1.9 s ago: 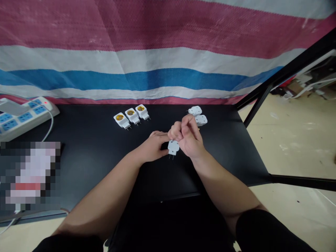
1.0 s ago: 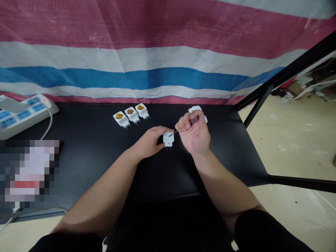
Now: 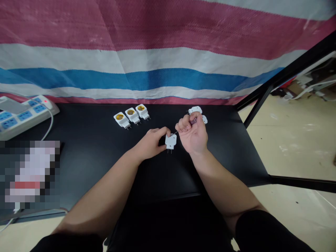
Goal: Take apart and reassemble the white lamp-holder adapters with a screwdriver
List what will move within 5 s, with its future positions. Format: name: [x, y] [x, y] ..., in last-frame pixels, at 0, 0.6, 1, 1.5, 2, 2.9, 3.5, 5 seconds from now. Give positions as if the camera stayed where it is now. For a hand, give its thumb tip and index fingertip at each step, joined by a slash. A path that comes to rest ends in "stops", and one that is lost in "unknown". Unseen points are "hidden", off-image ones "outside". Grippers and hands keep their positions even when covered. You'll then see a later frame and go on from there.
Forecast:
small screwdriver: [186, 126] [188, 128] [179, 131] [180, 132] [177, 135] [176, 138] [180, 134] [184, 131]
right hand: [201, 110]/[192, 122] [200, 111]/[193, 124] [185, 125]/[182, 128] [174, 135]/[181, 131] [170, 138]/[170, 134] [179, 139]/[168, 142] [184, 128]/[177, 136] [190, 123]/[184, 128]

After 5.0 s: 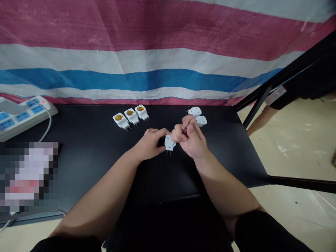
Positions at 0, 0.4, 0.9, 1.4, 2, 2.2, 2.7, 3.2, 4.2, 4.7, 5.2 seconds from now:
white lamp-holder adapter: [170, 143] [169, 141] [169, 141] [160, 126] [161, 129] [164, 134] [170, 135] [168, 134] [166, 136] [164, 136] [164, 138]
small screwdriver: [183, 132] [184, 130] [184, 131] [180, 133] [155, 151] [155, 151] hidden hidden hidden hidden hidden
white adapter back cover: hidden hidden hidden hidden hidden hidden hidden hidden [169, 131] [176, 126] [170, 132]
left hand: [166, 146]/[171, 139] [166, 145]/[170, 138] [165, 146]/[170, 138] [158, 133]/[158, 121] [162, 135]/[158, 126] [164, 140]/[160, 127] [162, 141]/[167, 132] [156, 136]/[162, 128] [164, 142]/[167, 130] [159, 142]/[166, 129] [159, 142]/[167, 131]
right hand: [189, 123]/[184, 129] [191, 118]/[186, 127] [192, 121]/[187, 128] [174, 130]/[172, 118] [166, 133]/[163, 128] [162, 140]/[162, 130] [172, 140]/[169, 133] [168, 141]/[165, 131] [167, 136]/[167, 134] [174, 129]/[177, 127] [168, 130]/[170, 131]

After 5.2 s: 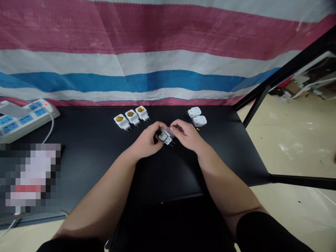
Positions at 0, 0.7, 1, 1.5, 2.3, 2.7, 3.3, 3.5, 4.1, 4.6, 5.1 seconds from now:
white lamp-holder adapter: [165, 138] [169, 131] [168, 130] [166, 132] [166, 134] [165, 130] stops
small brass contact piece: hidden hidden hidden hidden hidden hidden hidden hidden hidden [168, 129] [188, 134]
left hand: [160, 142]/[168, 131] [171, 140]/[166, 129] [170, 140]/[166, 126] [168, 143]/[169, 126] [169, 144]/[168, 128] [168, 141]/[164, 126] [168, 140]/[164, 125] [168, 143]/[166, 126] [168, 141]/[165, 124] [169, 142]/[166, 124] [168, 139]/[164, 124]
right hand: [169, 130]/[170, 131] [167, 124]/[172, 125] [166, 125]/[170, 126] [166, 130]/[168, 128] [165, 131]/[167, 128] [168, 129]/[173, 126] [170, 130]/[169, 129] [168, 130]/[167, 130] [168, 131]/[166, 129] [169, 131]/[168, 131] [187, 136]/[188, 137]

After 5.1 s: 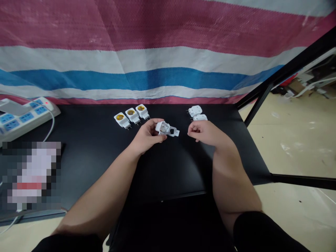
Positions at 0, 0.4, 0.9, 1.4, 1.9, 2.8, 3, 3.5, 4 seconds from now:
left hand: [168, 138]/[164, 122] [168, 137]/[164, 122] [168, 138]/[168, 124] [169, 139]/[169, 125] [169, 140]/[171, 123] [170, 139]/[168, 122] [170, 140]/[169, 123] [169, 141]/[171, 124] [164, 131]/[163, 119]
right hand: [187, 134]/[188, 135] [194, 134]/[198, 135] [174, 129]/[173, 129] [170, 129]/[170, 131] [166, 130]/[173, 127] [170, 128]/[171, 125] [170, 129]/[171, 125] [169, 130]/[174, 130] [173, 132]/[169, 130]

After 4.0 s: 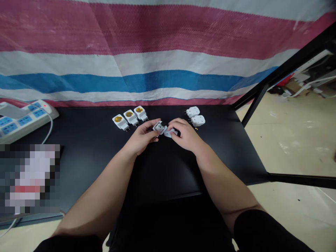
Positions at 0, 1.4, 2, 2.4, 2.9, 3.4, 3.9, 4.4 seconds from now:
white lamp-holder adapter: [159, 128] [164, 136] [165, 136] [166, 138] [174, 139] [198, 138] [205, 137] [205, 136]
left hand: [162, 132]/[161, 120] [160, 127]/[164, 131] [164, 133]/[163, 132] [165, 134]/[163, 133] [172, 144]/[172, 134] [190, 139]/[194, 134] [196, 137]/[200, 133] [166, 122]/[169, 115]
right hand: [172, 133]/[167, 132] [169, 139]/[163, 136] [168, 140]/[164, 137] [172, 139]/[167, 133] [194, 138]/[190, 131] [199, 150]/[194, 148] [200, 146]/[196, 146] [202, 148]/[201, 152]

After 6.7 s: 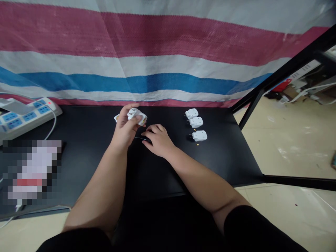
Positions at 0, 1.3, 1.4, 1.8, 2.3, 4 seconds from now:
small screwdriver: [144, 138] [182, 120] [182, 121] [181, 121] [181, 122] hidden
white lamp-holder adapter: [137, 116] [152, 124] [150, 125] [161, 138] [163, 139] [165, 139]
left hand: [142, 117]/[137, 107] [150, 116]/[150, 114] [149, 115]/[152, 117] [166, 137]/[163, 131] [167, 143]/[168, 132] [166, 149]/[169, 135]
right hand: [143, 141]/[141, 135] [181, 117]/[184, 106] [180, 118]/[183, 106] [184, 113]/[186, 108] [180, 119]/[185, 110] [169, 126]/[172, 124]

